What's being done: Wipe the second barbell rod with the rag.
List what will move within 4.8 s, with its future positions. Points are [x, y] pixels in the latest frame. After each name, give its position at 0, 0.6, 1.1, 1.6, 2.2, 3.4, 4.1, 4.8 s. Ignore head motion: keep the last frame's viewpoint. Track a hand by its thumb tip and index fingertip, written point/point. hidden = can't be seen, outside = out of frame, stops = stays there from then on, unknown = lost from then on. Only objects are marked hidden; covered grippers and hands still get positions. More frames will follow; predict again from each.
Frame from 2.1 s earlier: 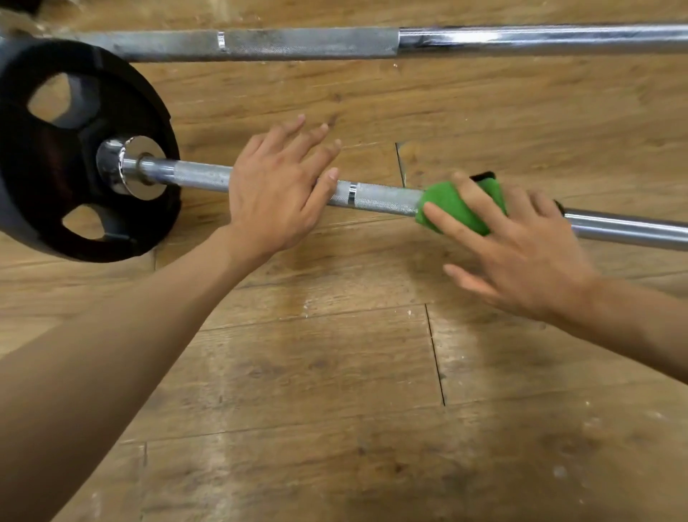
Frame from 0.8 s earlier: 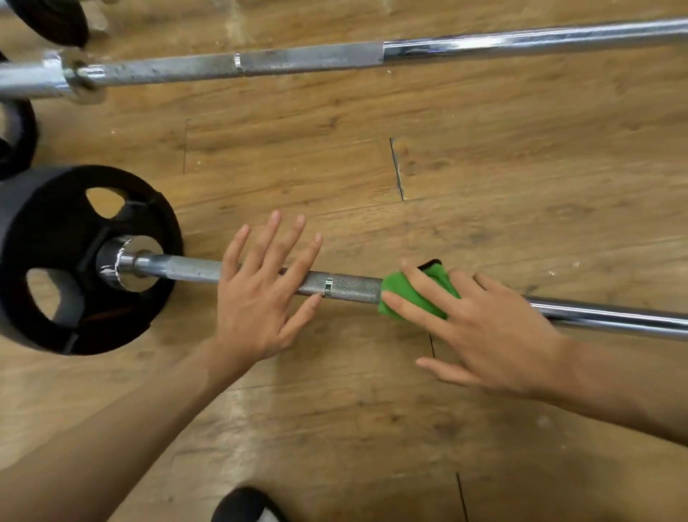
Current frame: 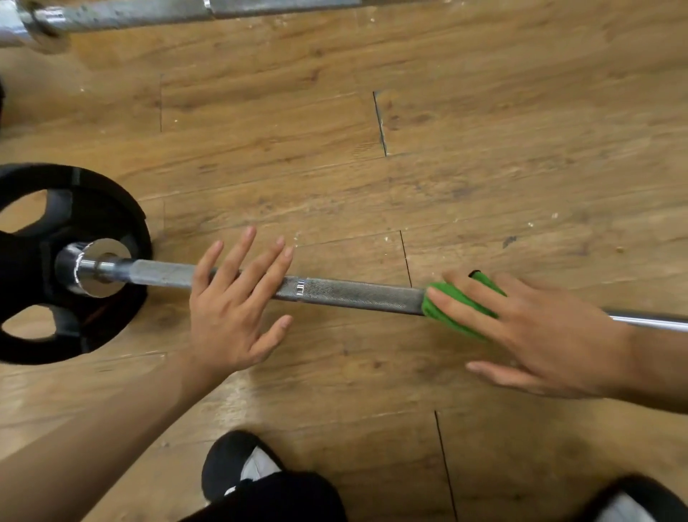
green rag with black trim: [460, 301] [414, 301] [330, 228] [421, 183] [434, 148] [489, 153] [408, 227] [393, 286]
steel barbell with small black plate: [301, 288] [301, 295] [290, 233] [318, 180] [328, 147] [327, 145] [312, 223] [301, 281]
left hand: [292, 300]/[286, 241] [292, 308]/[285, 248] [297, 229]/[291, 189] [308, 161]/[305, 127] [319, 122]/[314, 92] [316, 120]/[317, 95] [302, 217]/[300, 168] [295, 283]/[291, 229]
right hand: [456, 352]/[427, 279] [414, 360]/[389, 279] [317, 285]/[309, 206] [405, 234]/[389, 167] [413, 207]/[399, 137] [462, 212]/[456, 142] [389, 285]/[382, 203] [378, 341]/[365, 264]

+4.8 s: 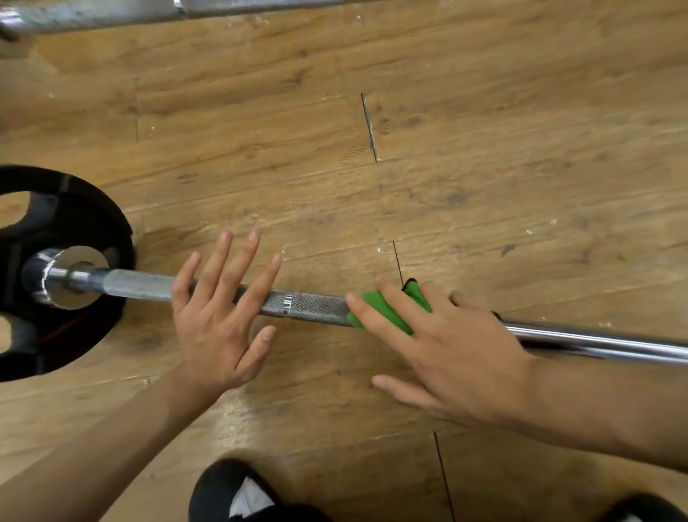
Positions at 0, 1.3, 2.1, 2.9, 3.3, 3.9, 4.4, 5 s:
green rag with black trim: [387, 308] [373, 228] [221, 180] [205, 192] [258, 204] [191, 178] [194, 216] [231, 250]
steel barbell with small black plate: [288, 305] [263, 215] [124, 186] [124, 187] [134, 187] [114, 183] [119, 202] [116, 227]
left hand: [281, 308]/[277, 247] [163, 250]/[172, 172] [47, 206]/[66, 128] [56, 202]/[57, 123] [56, 193]/[59, 117] [32, 122]/[51, 95] [35, 176]/[32, 126] [24, 229]/[14, 173]
right hand: [373, 368]/[357, 284] [360, 266]/[355, 196] [200, 205]/[233, 146] [162, 226]/[198, 175] [223, 229]/[267, 187] [157, 193]/[190, 181] [184, 209]/[207, 178] [219, 241]/[249, 212]

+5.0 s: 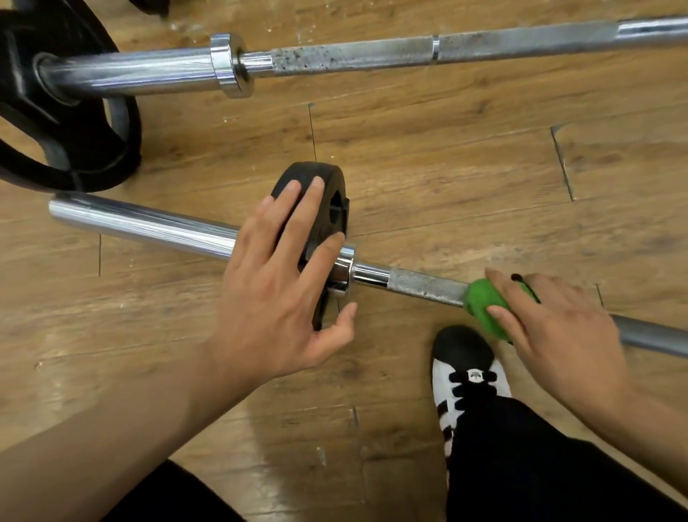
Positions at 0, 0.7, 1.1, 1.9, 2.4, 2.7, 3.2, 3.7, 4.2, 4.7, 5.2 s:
green rag with black trim: [492, 303] [432, 271] [373, 249] [518, 284] [475, 262] [454, 253] [452, 257] [513, 302] [504, 329] [422, 301] [437, 268]
steel barbell with small black plate: [398, 281] [397, 262] [395, 251] [407, 265] [406, 248] [395, 242] [387, 249] [398, 289] [394, 315] [389, 305] [366, 259]
left hand: [347, 290]/[324, 232] [360, 254]/[338, 189] [362, 240]/[337, 184] [365, 245]/[339, 160] [369, 204]/[350, 129] [371, 207]/[350, 152] [370, 223]/[344, 155] [349, 299]/[330, 221] [337, 287]/[330, 227] [355, 265]/[335, 201] [346, 250]/[327, 167]
right hand: [494, 298]/[497, 263] [432, 266]/[438, 247] [375, 245]/[391, 224] [520, 285]/[538, 270] [490, 249]/[500, 248] [383, 226]/[393, 222] [409, 241]/[425, 245] [482, 287]/[499, 289] [507, 314]/[524, 325] [414, 298]/[435, 292] [384, 252]/[403, 238]

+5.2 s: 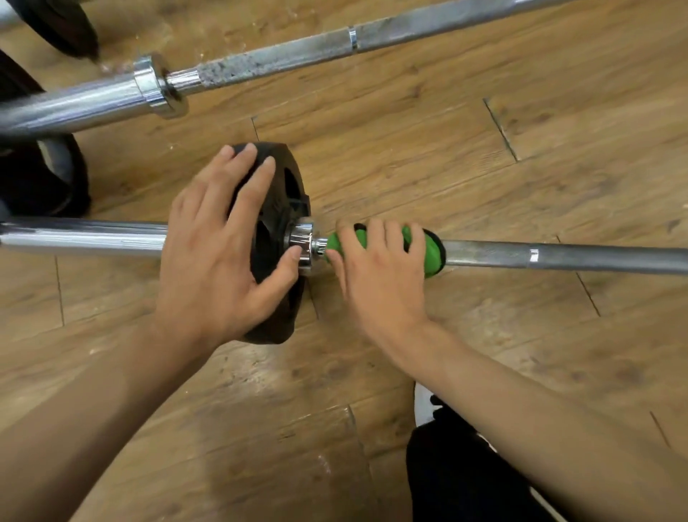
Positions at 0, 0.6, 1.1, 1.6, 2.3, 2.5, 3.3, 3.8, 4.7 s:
green rag with black trim: [398, 245] [423, 216] [517, 208] [521, 251] [461, 323] [414, 303] [414, 266] [285, 260] [176, 245]
steel barbell with small black plate: [323, 248] [333, 211] [362, 204] [359, 257] [349, 321] [313, 308] [320, 263] [277, 301] [285, 287]
left hand: [293, 238]/[259, 161] [302, 159]/[272, 102] [301, 145]/[274, 88] [307, 261]/[256, 191] [282, 319]/[238, 243] [277, 281]/[243, 214] [292, 204]/[277, 169] [192, 255]/[232, 181] [177, 297]/[180, 238]
right hand: [342, 240]/[359, 224] [347, 210]/[356, 189] [450, 188]/[462, 190] [492, 231]/[503, 241] [377, 291]/[388, 301] [328, 289]/[351, 289] [338, 245]/[356, 243] [264, 233]/[301, 244] [181, 267]/[198, 225]

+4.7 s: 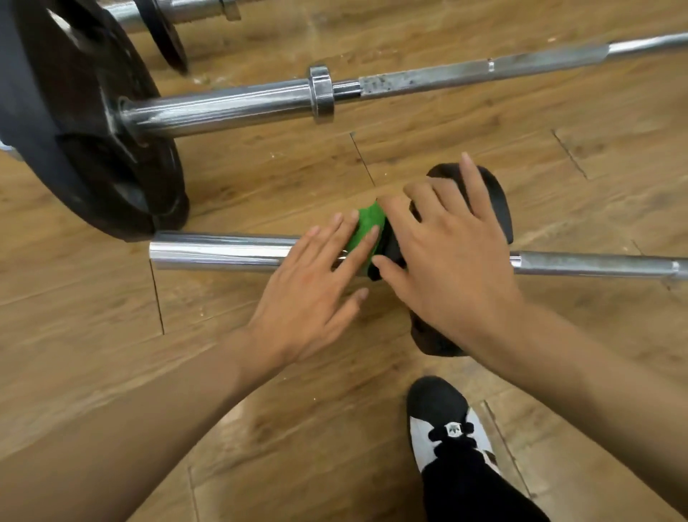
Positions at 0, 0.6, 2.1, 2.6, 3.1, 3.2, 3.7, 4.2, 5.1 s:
green rag with black trim: [365, 235] [404, 266] [374, 275] [410, 261] [392, 250] [395, 283] [258, 309] [296, 323] [222, 327]
steel barbell with small black plate: [521, 263] [539, 257] [535, 246] [534, 249] [482, 253] [482, 258] [410, 279] [422, 292] [410, 295]
left hand: [362, 286]/[368, 228] [411, 210]/[390, 226] [372, 224]/[358, 236] [409, 245]/[395, 222] [379, 236]/[368, 235] [391, 236]/[379, 235] [250, 252]/[243, 270] [304, 267]/[282, 284] [216, 272]/[205, 288]
right hand: [390, 251]/[405, 212] [438, 186]/[448, 159] [445, 168]/[439, 163] [448, 168]/[439, 159] [446, 177]/[442, 169] [440, 190]/[441, 177] [441, 238]/[458, 215] [424, 256]/[469, 199] [429, 259]/[451, 212]

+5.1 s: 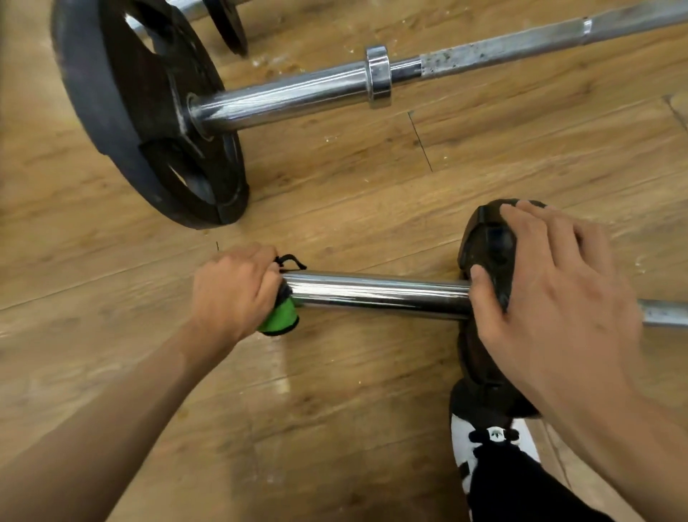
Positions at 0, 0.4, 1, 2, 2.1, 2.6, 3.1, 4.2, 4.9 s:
green rag with black trim: [278, 312] [281, 303] [285, 289] [430, 198] [409, 204] [399, 230] [367, 285] [429, 333] [371, 327]
steel barbell with small black plate: [462, 300] [487, 289] [461, 283] [479, 207] [480, 207] [479, 218] [481, 263] [475, 312] [489, 311]
left hand: [274, 262]/[264, 276] [468, 267]/[446, 269] [264, 244]/[264, 257] [462, 219]/[445, 194] [424, 215]/[409, 193] [405, 189]/[386, 209] [364, 240]/[353, 245] [427, 288]/[411, 289] [470, 298]/[453, 289]
right hand: [487, 267]/[518, 215] [481, 236]/[515, 193] [464, 222]/[504, 179] [515, 176]/[533, 99] [513, 183]/[534, 105] [491, 154]/[516, 130] [503, 233]/[535, 199] [496, 255]/[528, 233] [533, 232]/[532, 236]

